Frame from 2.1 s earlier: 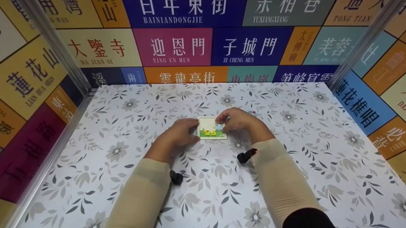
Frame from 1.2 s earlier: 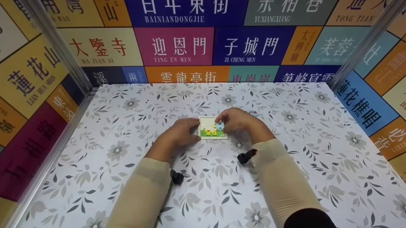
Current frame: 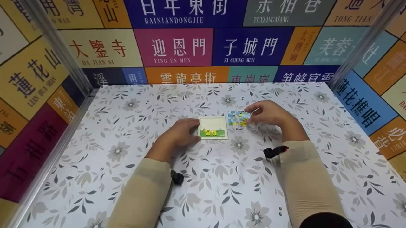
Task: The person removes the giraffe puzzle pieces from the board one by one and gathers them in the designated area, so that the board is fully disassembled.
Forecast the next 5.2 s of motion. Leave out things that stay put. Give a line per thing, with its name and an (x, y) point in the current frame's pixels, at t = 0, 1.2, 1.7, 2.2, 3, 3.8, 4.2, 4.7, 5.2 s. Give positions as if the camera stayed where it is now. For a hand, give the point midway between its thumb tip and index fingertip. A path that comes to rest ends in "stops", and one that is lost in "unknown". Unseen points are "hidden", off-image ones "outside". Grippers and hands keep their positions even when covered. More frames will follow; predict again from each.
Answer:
light blue puzzle piece: (245, 116) (255, 120) (254, 120) hidden hidden (254, 121) stops
right hand: (250, 113) (259, 118) (260, 117) (252, 112) (217, 113) (209, 125) (210, 130) stops

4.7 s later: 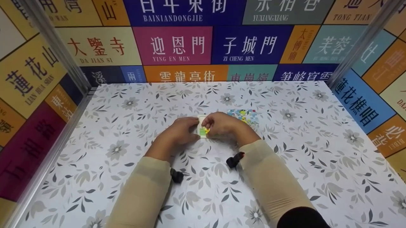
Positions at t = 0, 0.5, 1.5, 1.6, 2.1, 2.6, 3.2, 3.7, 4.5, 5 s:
green puzzle piece with yellow patch: (204, 132) (203, 131) (232, 124) (233, 124) (233, 129) stops
right hand: (210, 130) (210, 128) (239, 121) (240, 121) (239, 126) (239, 127) (238, 124) (226, 122) (214, 126) (215, 131)

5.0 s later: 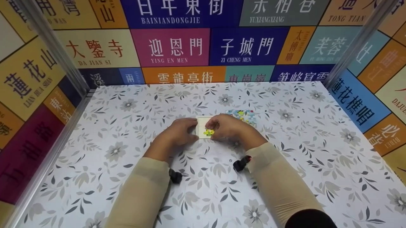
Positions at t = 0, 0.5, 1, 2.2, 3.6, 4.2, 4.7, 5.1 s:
yellow giraffe legs puzzle piece: (209, 132) (209, 131) (209, 132) (243, 122) (241, 128) stops
right hand: (213, 131) (213, 131) (213, 131) (246, 121) (247, 125) (236, 122) (221, 119) (221, 125)

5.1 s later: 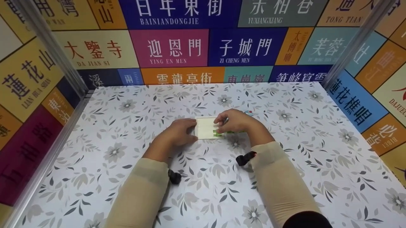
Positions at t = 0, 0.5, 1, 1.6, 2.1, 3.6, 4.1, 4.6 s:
green corner puzzle piece: (217, 133) (217, 132) (217, 132) (214, 128) (227, 119) (253, 128) stops
right hand: (220, 125) (222, 129) (223, 129) (220, 125) (231, 117) (258, 126) (258, 126) (257, 122)

